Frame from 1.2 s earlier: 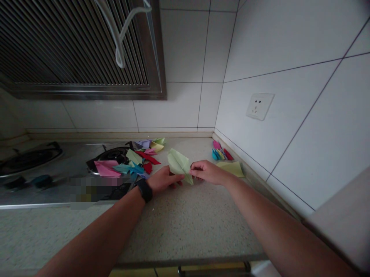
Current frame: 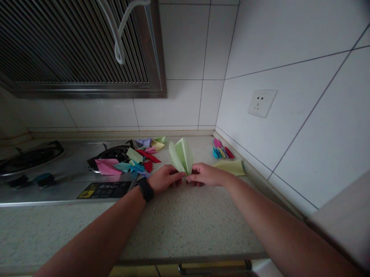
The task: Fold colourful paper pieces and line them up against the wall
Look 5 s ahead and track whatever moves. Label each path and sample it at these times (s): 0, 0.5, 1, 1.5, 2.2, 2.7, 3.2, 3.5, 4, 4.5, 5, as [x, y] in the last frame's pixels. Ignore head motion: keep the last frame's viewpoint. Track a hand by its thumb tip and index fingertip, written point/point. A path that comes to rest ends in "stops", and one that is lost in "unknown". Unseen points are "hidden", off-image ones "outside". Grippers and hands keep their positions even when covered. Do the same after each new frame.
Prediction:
light green folded paper: [182, 157] [181, 153] [187, 146] [184, 149] [184, 150] [184, 151] [180, 153] [178, 153] [176, 154] [179, 154] [188, 153]
left hand: [185, 174]/[184, 181] [184, 171]/[181, 182] [186, 184]/[189, 183] [190, 187]/[191, 187] [189, 186]/[190, 186] [188, 184]/[190, 184] [184, 170]/[187, 167] [182, 164]/[185, 167] [181, 163]/[185, 168] [190, 178]/[185, 174] [189, 178]/[187, 173]
right hand: [186, 179]/[185, 179] [189, 173]/[189, 173] [191, 166]/[192, 166] [192, 167]/[194, 167] [192, 166]/[194, 167] [192, 167]/[195, 169] [194, 164]/[198, 164] [194, 164]/[197, 165] [194, 168]/[194, 167] [192, 171]/[193, 169] [190, 179]/[186, 173]

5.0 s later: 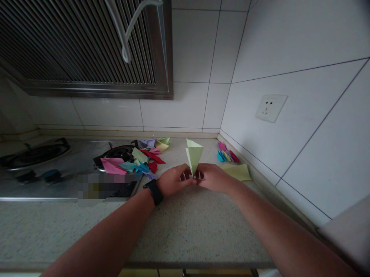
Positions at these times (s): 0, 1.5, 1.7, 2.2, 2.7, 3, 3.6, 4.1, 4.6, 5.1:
light green folded paper: [194, 155] [192, 153] [192, 153] [192, 153] [192, 158] [200, 175] [199, 186] [193, 174] [199, 177] [197, 173]
left hand: [195, 181]/[192, 176] [190, 171]/[190, 176] [190, 171]/[190, 176] [189, 171]/[189, 176] [190, 174]/[188, 173] [187, 176]/[189, 173] [188, 174]/[190, 171] [189, 174]/[190, 173] [185, 175]/[187, 170] [184, 172]/[184, 169]
right hand: [195, 181]/[192, 176] [194, 174]/[194, 175] [194, 173]/[194, 175] [195, 172]/[194, 173] [196, 174]/[194, 174] [195, 175]/[196, 173] [194, 175]/[195, 172] [193, 174]/[195, 174] [195, 173]/[195, 171] [197, 173]/[197, 168]

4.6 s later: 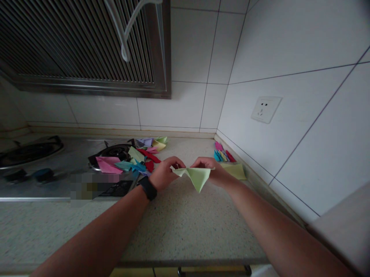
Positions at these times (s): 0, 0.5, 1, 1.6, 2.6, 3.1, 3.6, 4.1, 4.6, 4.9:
light green folded paper: [196, 176] [193, 172] [194, 176] [201, 179] [205, 170] [192, 153] [191, 155] [191, 156] [188, 156] [187, 156]
left hand: [182, 174]/[184, 169] [181, 171]/[181, 168] [182, 173]/[182, 168] [184, 171]/[185, 169] stops

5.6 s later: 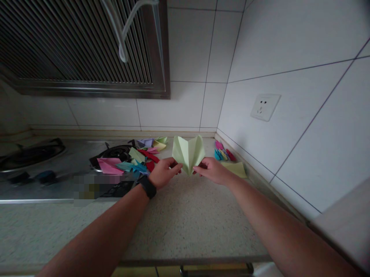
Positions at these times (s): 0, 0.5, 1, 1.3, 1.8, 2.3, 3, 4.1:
left hand: [183, 164]/[180, 170] [182, 164]/[180, 169] [184, 166]/[182, 171] [184, 166]/[183, 171] [184, 167]/[183, 172] [185, 168]/[183, 173] [185, 170]/[184, 174] [187, 175]/[187, 178]

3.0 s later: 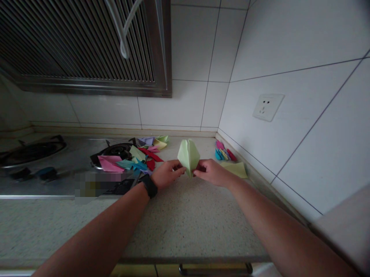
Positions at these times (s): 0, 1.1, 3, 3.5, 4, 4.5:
light green folded paper: [188, 156] [187, 158] [213, 165] [204, 157] [196, 151] [189, 148]
left hand: [186, 169]/[184, 173] [188, 174]/[187, 177] [188, 171]/[190, 169] [189, 175]/[186, 166] [187, 166]/[184, 167] [179, 163]/[178, 165]

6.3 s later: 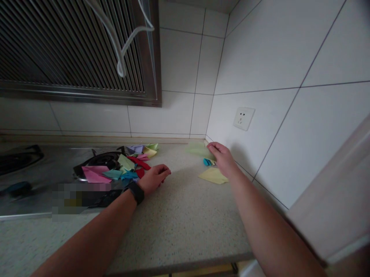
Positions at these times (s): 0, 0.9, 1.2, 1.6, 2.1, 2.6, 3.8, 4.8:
light green folded paper: [208, 157] [213, 167] [213, 170] [222, 171] stops
small red folded paper: [140, 173] [140, 173] [140, 173] [140, 173] [140, 173] [140, 173] [145, 171] [151, 174]
left hand: [171, 171]/[169, 175] [174, 175]/[171, 179] [174, 176]/[171, 180] [174, 177]/[171, 181] [174, 179]/[171, 182] [174, 184]/[173, 185] [145, 173]/[140, 171] [152, 177]/[151, 173]

